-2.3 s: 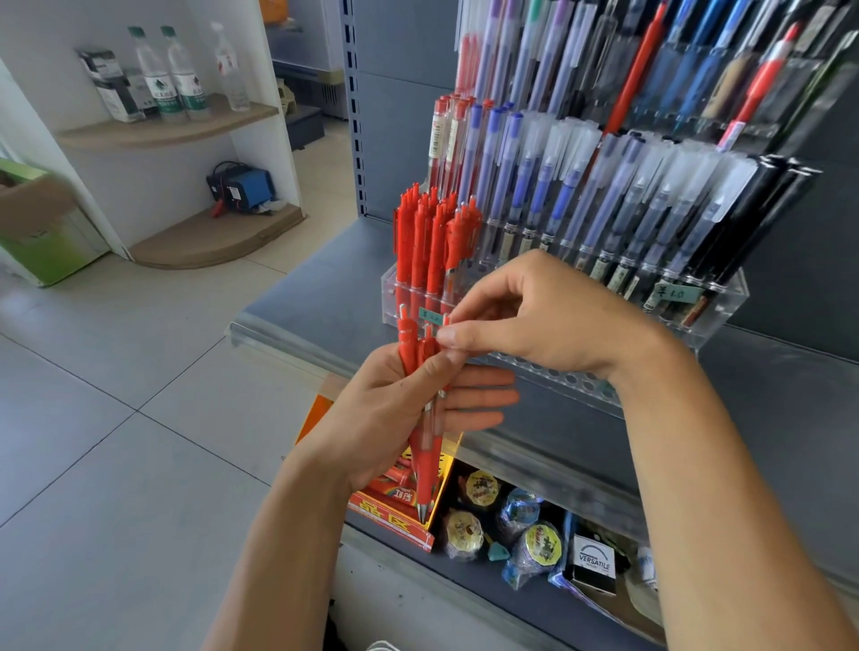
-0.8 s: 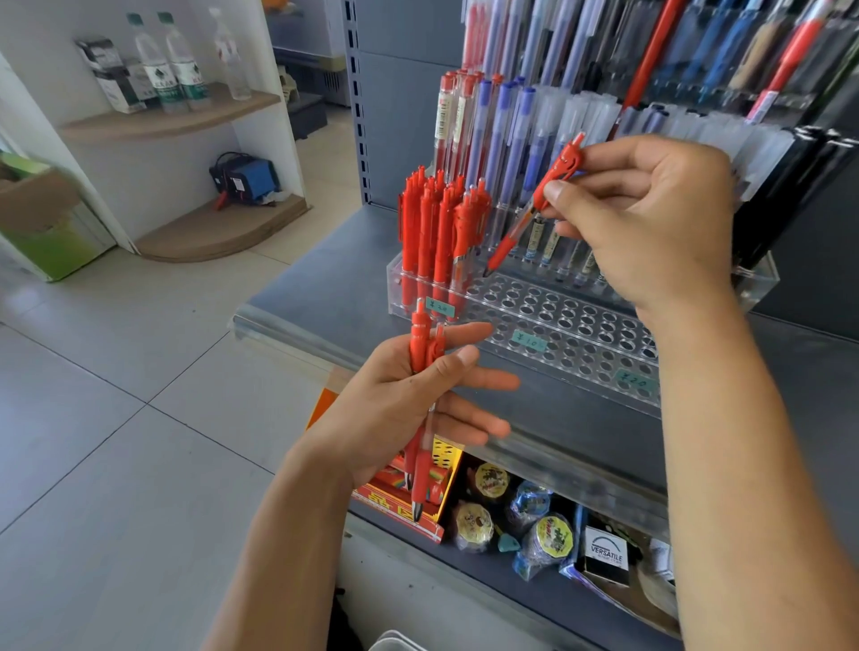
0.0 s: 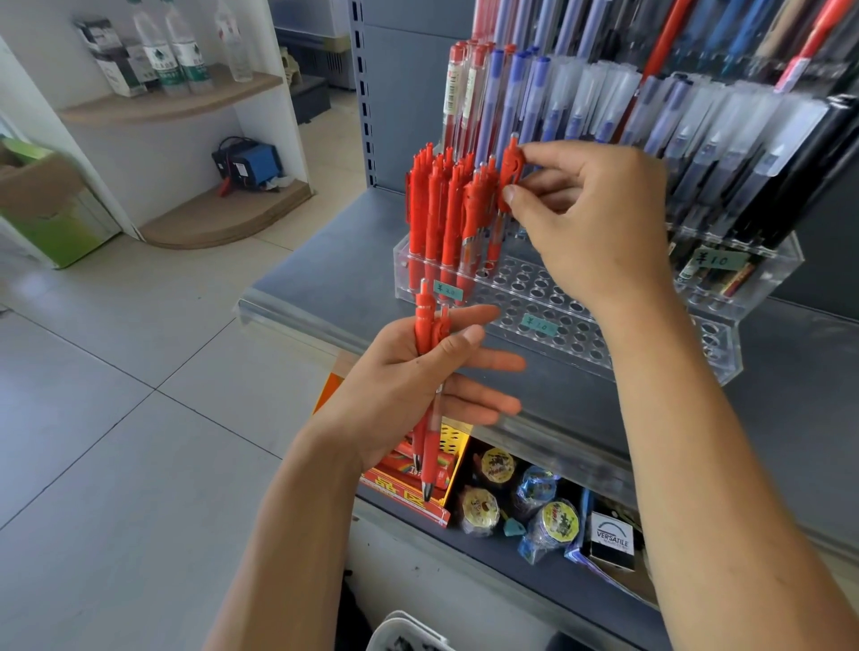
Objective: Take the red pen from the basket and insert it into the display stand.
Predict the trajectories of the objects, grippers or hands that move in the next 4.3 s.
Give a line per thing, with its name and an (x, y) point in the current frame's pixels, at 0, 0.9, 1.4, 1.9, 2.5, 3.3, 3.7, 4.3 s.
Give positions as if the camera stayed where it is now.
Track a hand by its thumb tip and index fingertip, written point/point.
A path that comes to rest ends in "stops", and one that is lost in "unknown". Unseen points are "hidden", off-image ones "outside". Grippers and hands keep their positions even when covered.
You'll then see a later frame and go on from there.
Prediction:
red pen with clear barrel: (435, 403) (440, 402) (452, 396) (454, 383) (485, 268) (540, 177) (516, 196) (505, 205)
red pen with clear barrel: (420, 373) (425, 372) (436, 372) (436, 363) (426, 365) (377, 350) (364, 348) (362, 349)
left hand: (475, 333)/(498, 314) (479, 334)/(501, 321) (494, 333)/(507, 363) (486, 316)/(509, 359) (474, 306)/(512, 303) (388, 274)/(427, 280) (369, 271)/(409, 283) (367, 273)/(406, 286)
right hand: (504, 184)/(515, 134) (505, 216)/(522, 167) (463, 327)/(460, 318) (464, 296)/(467, 294) (499, 220)/(498, 185) (553, 142)/(574, 92) (525, 166)/(546, 110) (510, 166)/(533, 113)

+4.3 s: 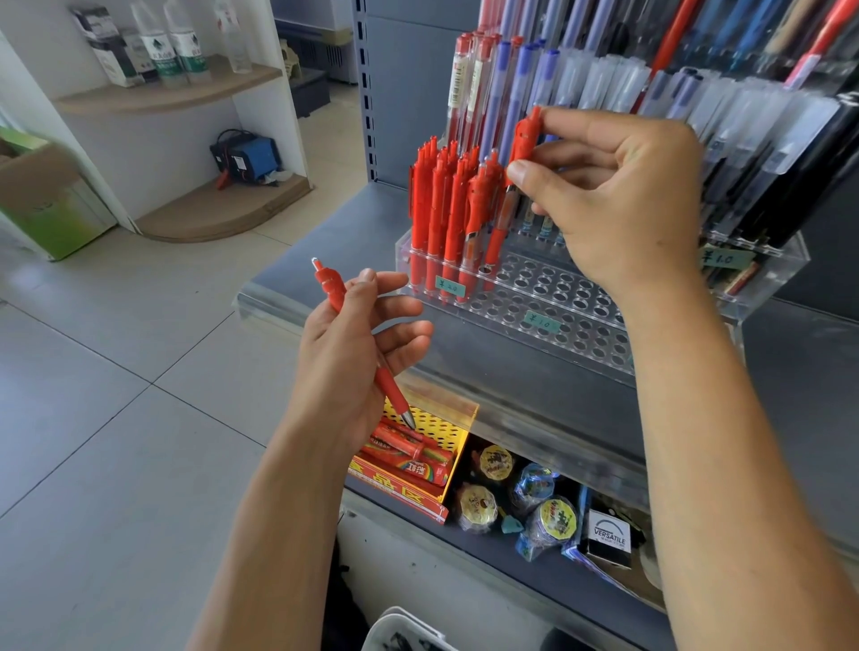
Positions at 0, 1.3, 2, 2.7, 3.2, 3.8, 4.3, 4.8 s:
red pen with clear barrel: (510, 200) (495, 230) (507, 204) (507, 204) (507, 204) hidden hidden hidden
red pen with clear barrel: (364, 345) (358, 344) (372, 300) (467, 290) (525, 194) (502, 217) (493, 242) (495, 240)
left hand: (369, 267)/(409, 281) (360, 269)/(401, 281) (339, 238)/(393, 274) (450, 283)/(456, 280) (494, 334)/(483, 367) (589, 444)/(553, 459) (664, 615)/(633, 587) (660, 624)/(628, 586)
right hand: (516, 161)/(540, 107) (492, 216)/(510, 170) (411, 335)/(415, 332) (459, 305)/(455, 288) (520, 196)/(543, 172) (497, 217)/(510, 205) (485, 249)/(496, 247) (490, 253)/(499, 248)

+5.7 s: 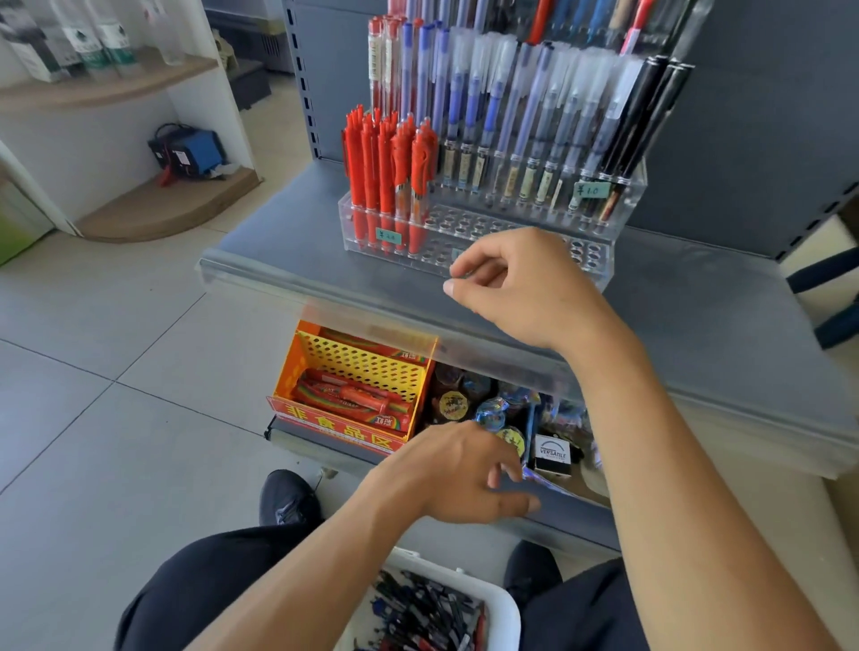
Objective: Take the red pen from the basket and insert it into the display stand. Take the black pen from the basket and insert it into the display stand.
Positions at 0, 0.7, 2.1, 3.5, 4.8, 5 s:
red pen with grey collar: hidden hidden outside (355, 620) (353, 636) (365, 631)
left hand: (538, 494)/(519, 475) (466, 563)/(465, 513) (348, 559)/(394, 570) (368, 579)/(386, 577) (390, 598)/(388, 609) (405, 594)/(404, 607)
right hand: (448, 281)/(451, 276) (474, 525)/(470, 477) (453, 637)/(451, 643) outside outside outside

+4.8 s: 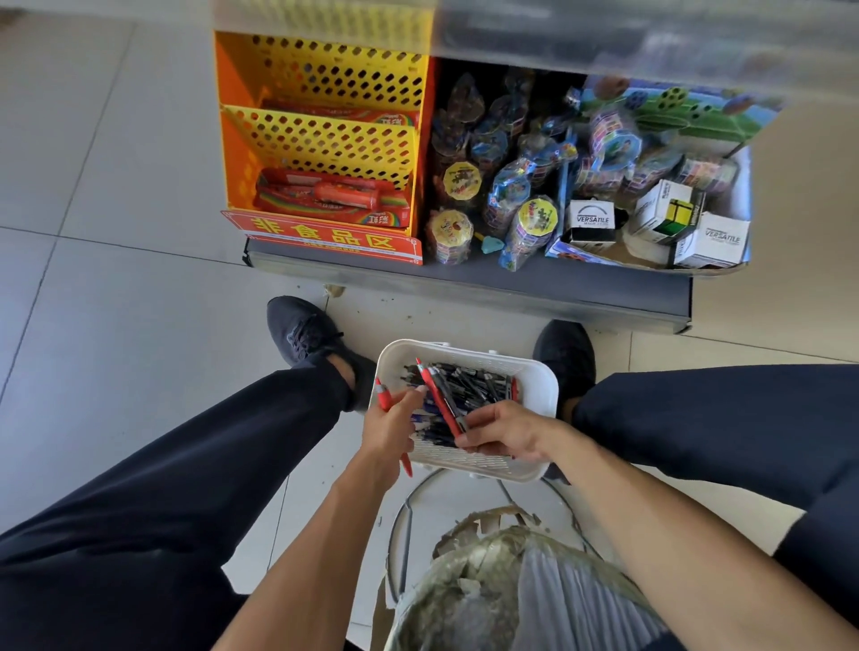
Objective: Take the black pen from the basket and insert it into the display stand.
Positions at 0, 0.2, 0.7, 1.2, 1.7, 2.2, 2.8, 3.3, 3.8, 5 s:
red pen with grey collar: (515, 393) (515, 393) (515, 393) (492, 421) (471, 418) (471, 424) (449, 415) (434, 432) (424, 415) outside
red pen with grey collar: (440, 400) (445, 405) (438, 399) (418, 423) (411, 416) (399, 420) (396, 417) (414, 426) (413, 411) (379, 21)
red pen with grey collar: (393, 427) (404, 422) (398, 420) (397, 422) (397, 426) (385, 430) (388, 427) (406, 431) (408, 418) (353, 83)
left hand: (423, 392)/(423, 401) (438, 387)/(438, 398) (414, 397)/(416, 399) (409, 403)/(413, 408) (417, 404)/(411, 412) (404, 409)/(398, 417) (438, 396)/(424, 406) (440, 405)/(445, 414) (427, 372)/(438, 406) outside/(419, 72)
right hand: (457, 450)/(452, 435) (458, 455)/(451, 442) (502, 417)/(506, 401) (488, 431)/(485, 422) (497, 436)/(483, 420) (498, 417)/(491, 419) (437, 448)/(449, 427) (432, 471)/(443, 410) (454, 384)/(456, 382) outside

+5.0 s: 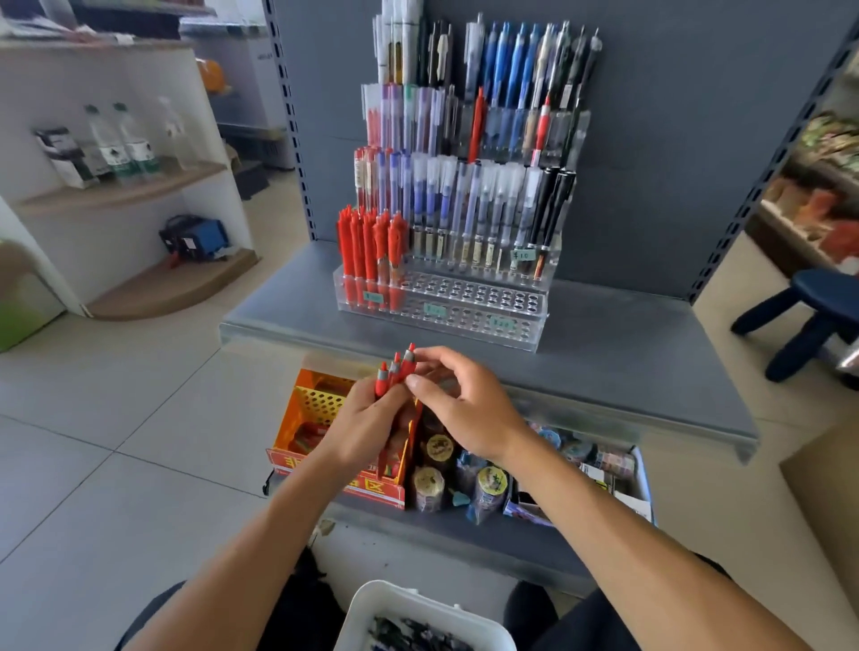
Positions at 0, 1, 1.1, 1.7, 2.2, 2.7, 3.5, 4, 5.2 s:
red pen with grey collar: (407, 383) (398, 310) (398, 309) (418, 262) (439, 221) (430, 227) (410, 246) (409, 253) (410, 246)
red pen with grey collar: (395, 396) (382, 334) (381, 335) (372, 336) (365, 336) (355, 336) (355, 340) (353, 338) (418, 288)
red pen with grey collar: (381, 413) (370, 337) (368, 336) (360, 340) (354, 341) (345, 342) (344, 344) (344, 343) (390, 355)
left hand: (407, 380)/(406, 414) (383, 297)/(411, 297) (380, 298)/(411, 300) (366, 299)/(397, 310) (360, 299)/(388, 311) (351, 300)/(380, 311) (349, 302)/(378, 315) (350, 302)/(380, 318) (429, 325)/(410, 368)
right hand: (409, 375)/(405, 356) (402, 282)/(401, 280) (402, 281)/(401, 280) (429, 237)/(427, 229) (456, 206)/(458, 201) (445, 209)/(446, 204) (414, 226)/(415, 223) (413, 243)/(411, 229) (428, 261)/(430, 259)

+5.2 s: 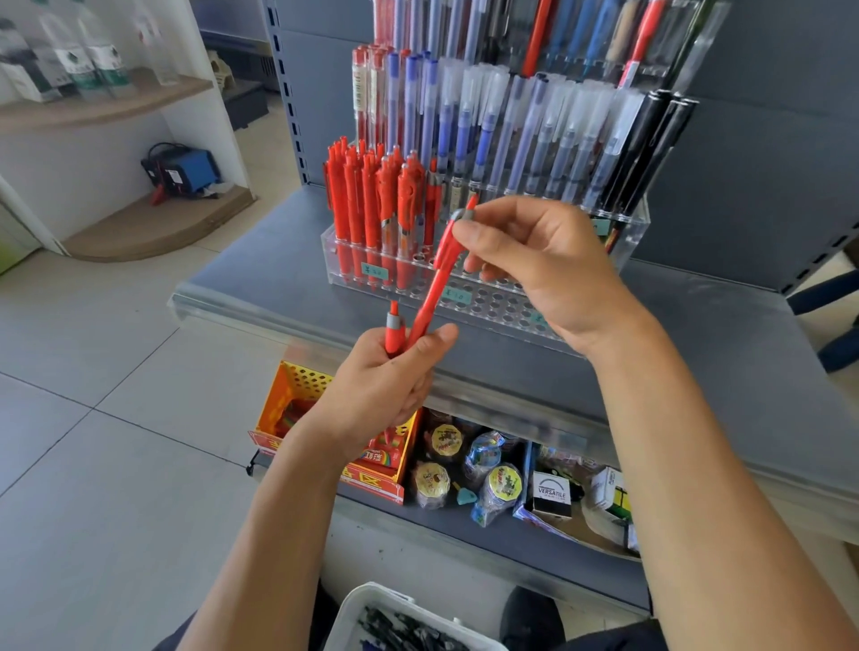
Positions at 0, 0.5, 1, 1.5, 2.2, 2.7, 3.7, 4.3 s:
red pen with grey collar: (439, 278) (432, 263) (481, 188) (464, 199) (440, 197) (431, 203) (424, 214) (424, 214)
red pen with grey collar: (392, 369) (393, 364) (386, 368) (384, 369) (376, 367) (369, 367) (357, 359) (384, 340)
left hand: (451, 330)/(419, 388) (442, 330)/(418, 372) (432, 333)/(416, 378) (429, 333)/(414, 378) (419, 332)/(406, 375) (414, 333)/(401, 378) (404, 328)/(378, 362) (437, 330)/(436, 321)
right hand: (456, 235)/(459, 231) (438, 245)/(445, 208) (485, 179)/(505, 145) (470, 187)/(484, 156) (447, 187)/(455, 155) (434, 199)/(438, 161) (388, 246)/(388, 257) (385, 314)/(391, 306)

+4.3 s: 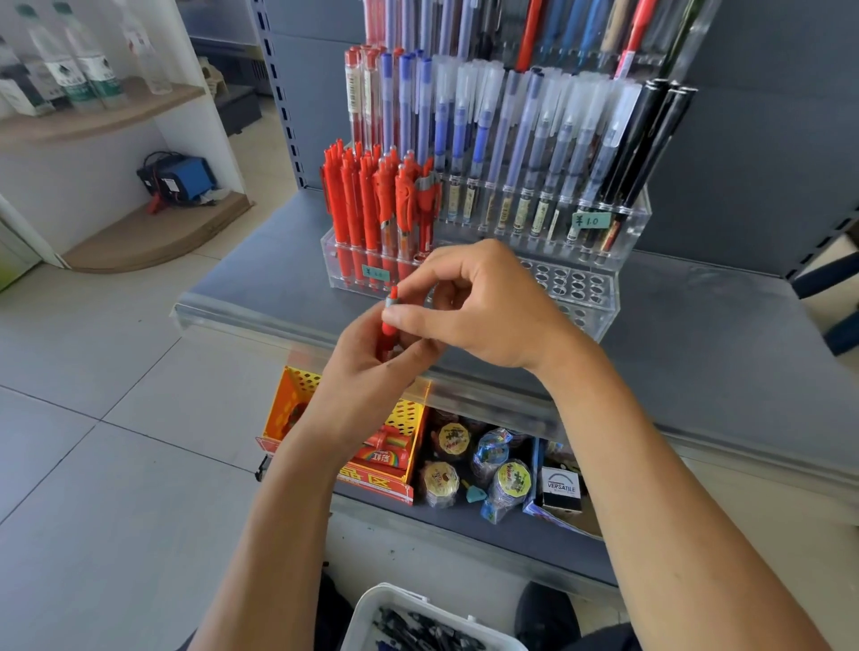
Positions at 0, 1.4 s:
red pen with grey collar: (388, 342) (504, 179)
left hand: (441, 330)/(440, 321) (380, 300)/(397, 293)
right hand: (388, 316)/(394, 308) (504, 180)/(507, 161)

